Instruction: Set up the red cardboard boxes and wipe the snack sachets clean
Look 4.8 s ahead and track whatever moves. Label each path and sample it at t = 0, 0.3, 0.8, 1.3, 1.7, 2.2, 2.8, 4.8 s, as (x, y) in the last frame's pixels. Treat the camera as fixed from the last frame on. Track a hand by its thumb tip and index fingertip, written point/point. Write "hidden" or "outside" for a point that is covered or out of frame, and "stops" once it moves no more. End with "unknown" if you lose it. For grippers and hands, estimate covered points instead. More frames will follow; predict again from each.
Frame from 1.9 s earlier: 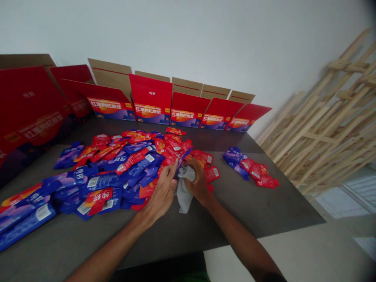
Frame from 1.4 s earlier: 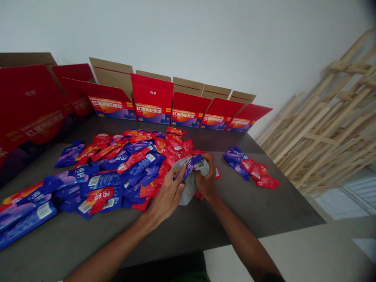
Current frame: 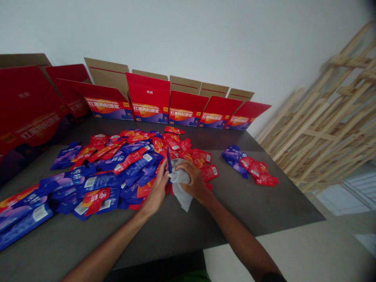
blue snack sachet: hidden (166, 162) (172, 160) (174, 161) (178, 167) (171, 161) (170, 159) hidden
right hand: (181, 181)/(174, 172) (184, 177)/(181, 170) (178, 184)/(170, 176) (183, 178)/(177, 170) (189, 172)/(186, 164) (181, 180)/(173, 173) (180, 181)/(172, 173) (173, 188)/(166, 175)

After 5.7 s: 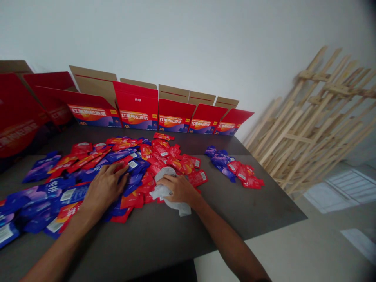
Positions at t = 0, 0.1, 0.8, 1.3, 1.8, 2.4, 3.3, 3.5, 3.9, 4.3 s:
white wiping cloth: (166, 190) (166, 191) (169, 198) (162, 214) (161, 193) (164, 193) (161, 195) (150, 204) (165, 192) (162, 193)
blue snack sachet: hidden hidden (149, 178) (134, 180) (144, 180) (156, 185) (152, 183) (145, 182) (157, 181) (142, 182)
left hand: (129, 174)/(129, 167) (127, 173)/(128, 167) (136, 175)/(130, 161) (139, 188)/(148, 178) (133, 184)/(143, 170) (149, 196)/(157, 178) (141, 194)/(153, 178) (138, 190)/(148, 175) (148, 193)/(156, 181) (142, 177)/(150, 183)
right hand: (162, 196)/(157, 186) (162, 196)/(157, 186) (163, 184)/(161, 176) (153, 186)/(154, 187) (163, 194)/(160, 184) (168, 191)/(162, 180) (164, 194)/(155, 185) (154, 207)/(142, 201) (170, 189)/(162, 180) (169, 192)/(159, 184)

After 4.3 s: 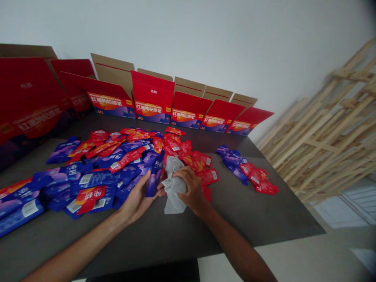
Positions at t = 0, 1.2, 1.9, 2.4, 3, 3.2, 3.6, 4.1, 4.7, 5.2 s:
white wiping cloth: (174, 187) (165, 194) (164, 193) (170, 190) (175, 188) (169, 190) (171, 190) (172, 187) (163, 192) (157, 199)
blue snack sachet: (155, 174) (158, 173) (158, 171) (162, 171) (164, 179) (159, 172) (161, 174) (154, 172) (165, 154) (219, 149)
left hand: (155, 170)/(163, 176) (156, 173)/(163, 166) (155, 174)/(159, 164) (157, 177)/(162, 168) (159, 179)/(166, 170) (155, 174)/(161, 167) (156, 176)/(162, 169) (146, 167)/(160, 161) (168, 150)/(174, 145) (221, 149)/(217, 145)
right hand: (180, 187)/(172, 178) (172, 193)/(156, 188) (171, 194)/(155, 188) (176, 190)/(161, 181) (181, 185)/(168, 174) (174, 191)/(159, 184) (177, 189)/(162, 179) (170, 192)/(164, 180) (162, 198)/(156, 186) (159, 202)/(152, 190)

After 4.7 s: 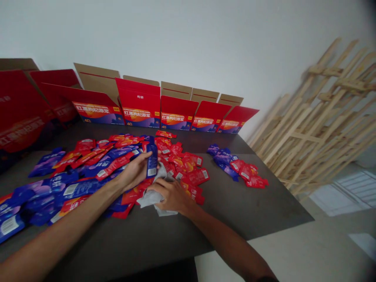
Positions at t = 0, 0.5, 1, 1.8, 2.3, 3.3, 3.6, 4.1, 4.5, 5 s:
white wiping cloth: (154, 197) (148, 204) (150, 203) (154, 202) (156, 196) (158, 194) (162, 190) (168, 195) (166, 195) (174, 188)
blue snack sachet: (152, 158) (209, 149) (223, 152) (218, 152) stops
blue snack sachet: hidden hidden hidden hidden hidden (144, 161) (138, 160) (163, 169) (165, 167) (162, 180)
left hand: (155, 154)/(162, 148) (211, 149)/(207, 145) (222, 149)/(218, 146) (200, 162)/(204, 161) (148, 170)/(152, 163) (143, 166)/(144, 161) (136, 162)/(139, 163) (152, 171)/(157, 170) (153, 173)/(159, 173) (156, 178)/(164, 166)

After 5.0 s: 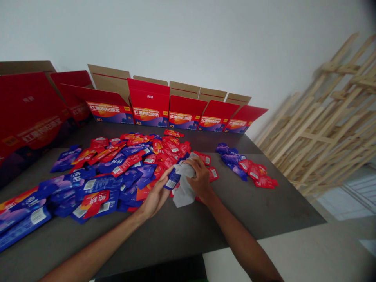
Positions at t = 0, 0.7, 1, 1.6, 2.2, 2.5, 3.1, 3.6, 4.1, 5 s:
white wiping cloth: (185, 186) (184, 184) (172, 190) (178, 185) (179, 183) (179, 184) (185, 184) (181, 186) (175, 189) (186, 191)
blue snack sachet: (175, 177) (175, 172) (171, 166) (173, 165) (165, 165) (158, 165) (175, 174) (171, 165) (165, 165) (166, 166)
left hand: (169, 175)/(176, 163) (169, 177)/(177, 165) (165, 173)/(175, 163) (168, 174)/(173, 164) (173, 178)/(170, 168) (165, 168)/(162, 164) (173, 177)/(176, 171) (167, 173)/(171, 168) (160, 169)/(163, 164) (162, 169)/(166, 162)
right hand: (188, 174)/(181, 164) (187, 176)/(181, 166) (176, 190)/(164, 184) (179, 186)/(170, 178) (179, 185)/(173, 176) (178, 186)/(175, 177) (186, 178)/(179, 168) (181, 183)/(173, 173) (174, 192)/(165, 184) (176, 175)/(178, 178)

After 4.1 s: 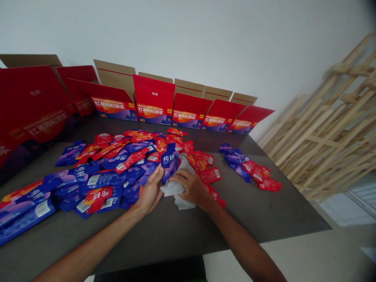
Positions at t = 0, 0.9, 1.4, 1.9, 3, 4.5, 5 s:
white wiping cloth: (178, 188) (189, 190) (234, 161) (240, 165) (193, 183) (185, 189) (187, 188)
blue snack sachet: (169, 163) (170, 165) (235, 134) (232, 153) stops
left hand: (164, 167)/(166, 162) (166, 167)/(170, 160) (169, 172)/(175, 164) (169, 172)/(175, 166) (158, 171)/(156, 161) (167, 168)/(177, 167) (172, 174)/(178, 173)
right hand: (176, 191)/(168, 182) (180, 174)/(181, 177) (236, 143)/(236, 149) (241, 156)/(244, 158) (184, 170)/(186, 164) (182, 186)/(176, 177) (183, 183)/(179, 174)

